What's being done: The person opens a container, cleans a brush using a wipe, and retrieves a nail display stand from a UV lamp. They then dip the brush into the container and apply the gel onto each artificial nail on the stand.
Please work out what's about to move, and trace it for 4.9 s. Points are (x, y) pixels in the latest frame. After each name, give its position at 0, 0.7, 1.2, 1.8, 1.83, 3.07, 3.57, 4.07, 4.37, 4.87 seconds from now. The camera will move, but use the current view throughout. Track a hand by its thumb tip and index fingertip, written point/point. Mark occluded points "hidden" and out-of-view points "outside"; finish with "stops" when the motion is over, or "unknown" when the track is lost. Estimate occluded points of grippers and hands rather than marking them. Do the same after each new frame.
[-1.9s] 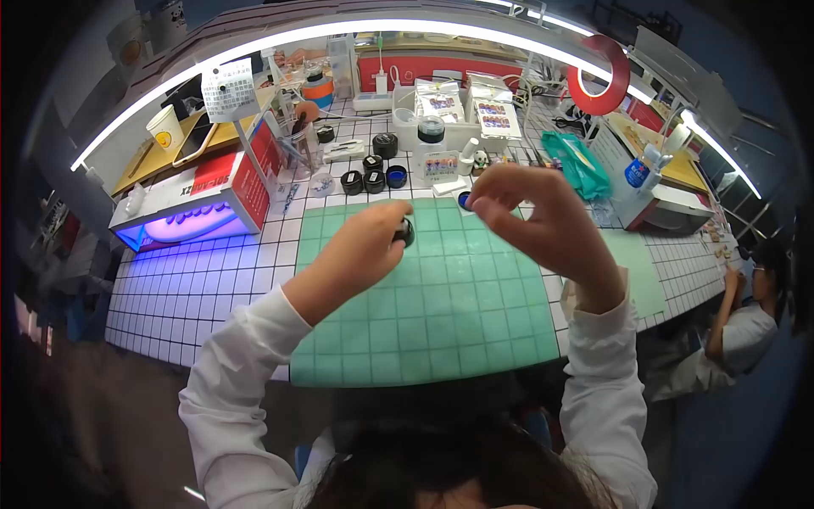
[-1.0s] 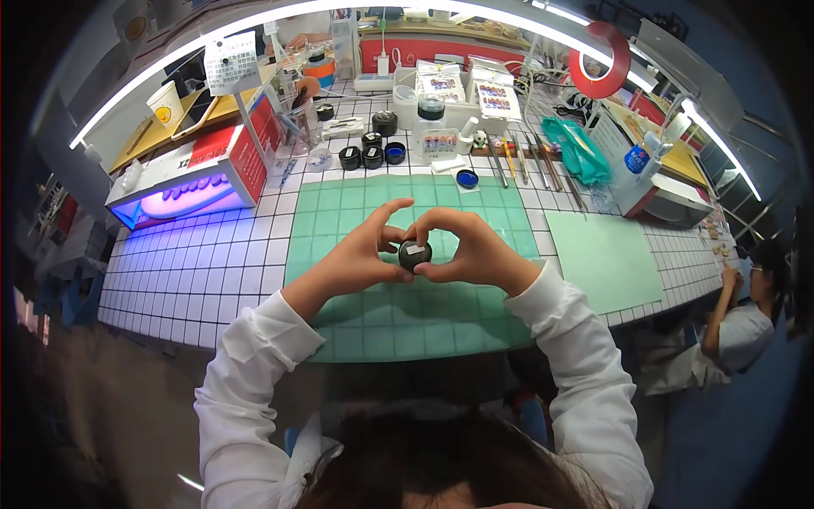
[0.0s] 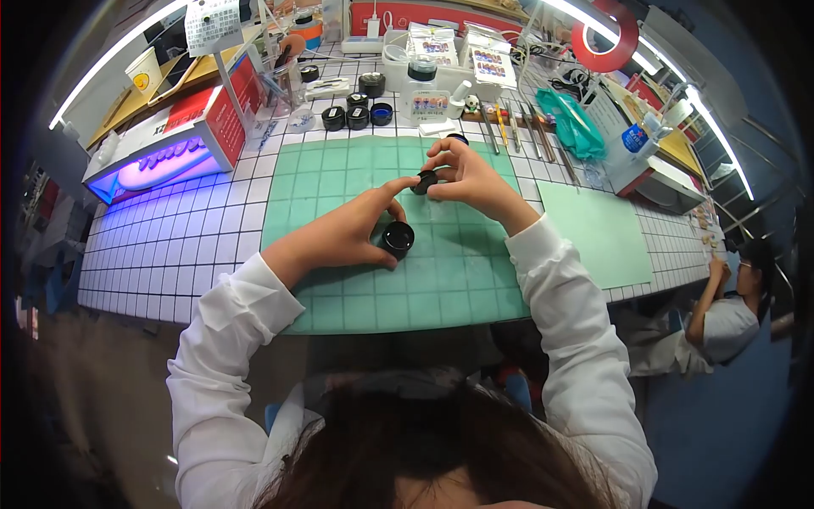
dark metallic nail brush: hidden hidden hidden (545, 142) (547, 143) (323, 135) (335, 142) (342, 146) stops
jar lid with blue interior: (458, 137) (458, 137) (458, 137) (458, 137) (458, 137) hidden (456, 142) (458, 142) (434, 146) (433, 145)
left hand: (389, 264)/(416, 180) (382, 263)/(419, 181) (376, 267)/(417, 184) (379, 266)/(420, 194) (379, 266)/(420, 195) (313, 131)/(335, 145) (329, 135)/(344, 150) (335, 139)/(349, 155) stops
right hand: (431, 193)/(430, 160) (444, 201)/(422, 168) (532, 136)/(531, 136) (537, 154)/(544, 159) (538, 152)/(545, 157) (443, 151)/(449, 140) (454, 154)/(471, 121) (456, 152)/(475, 112) (436, 157)/(445, 110) (454, 153)/(458, 123)

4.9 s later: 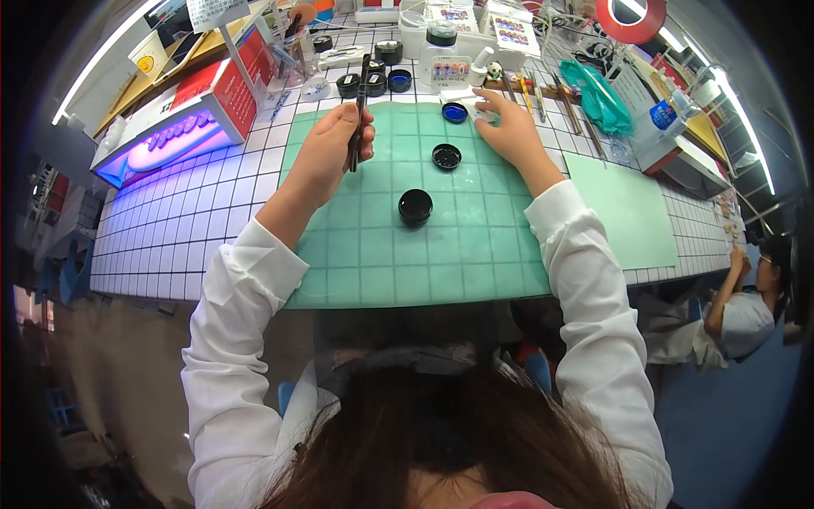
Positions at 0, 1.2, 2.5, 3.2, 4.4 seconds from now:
dark metallic nail brush: (360, 112) (410, 142) (413, 140) (412, 130) hidden
small white wipe: (473, 104) (434, 116) hidden (492, 103) (489, 116)
left hand: (352, 104)/(369, 121) (408, 148)/(404, 162) (404, 144)/(401, 154) (395, 137)/(394, 151) unknown
right hand: (478, 120)/(481, 90) (441, 121)/(448, 79) unknown

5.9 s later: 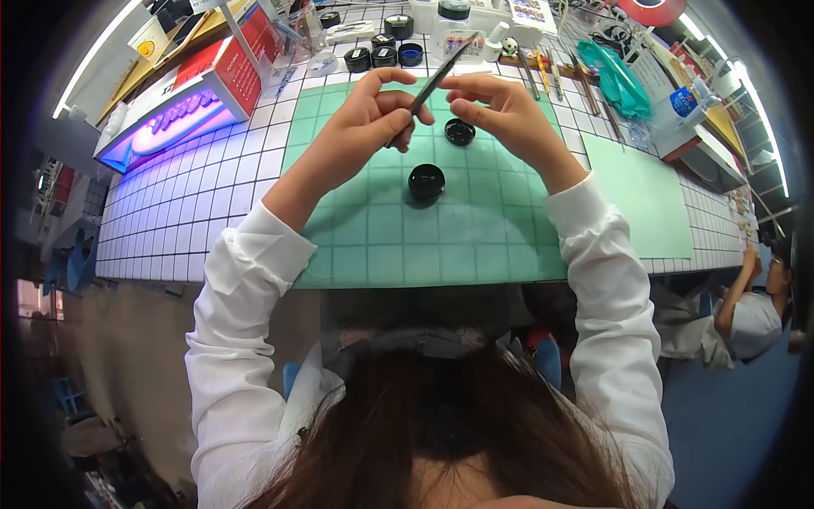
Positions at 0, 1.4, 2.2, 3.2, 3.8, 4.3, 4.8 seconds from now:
dark metallic nail brush: (429, 90) (498, 169) stops
left hand: (406, 115)/(413, 85) (376, 107)/(396, 73) (382, 130)/(410, 100) (386, 142)/(417, 115) unknown
right hand: (451, 105)/(439, 87) (659, 233)/(644, 212) (560, 360)/(553, 373) (552, 370)/(551, 366) (551, 358)/(548, 359) (556, 361)/(556, 357) (554, 354)/(556, 353)

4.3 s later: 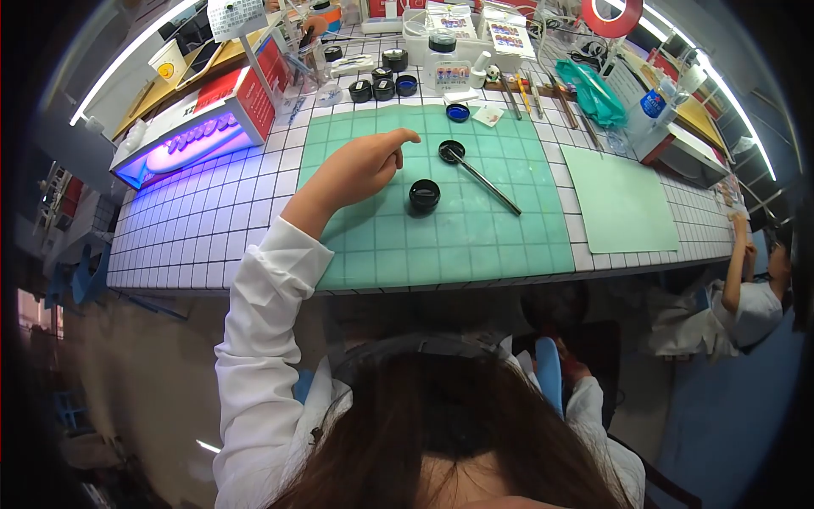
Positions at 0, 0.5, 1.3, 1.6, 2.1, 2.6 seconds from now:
right hand: (559, 368)/(558, 365) (556, 363)/(558, 362) (553, 367)/(556, 363) (558, 365)/(560, 363) (571, 367)/(574, 366) (624, 332)/(621, 326)

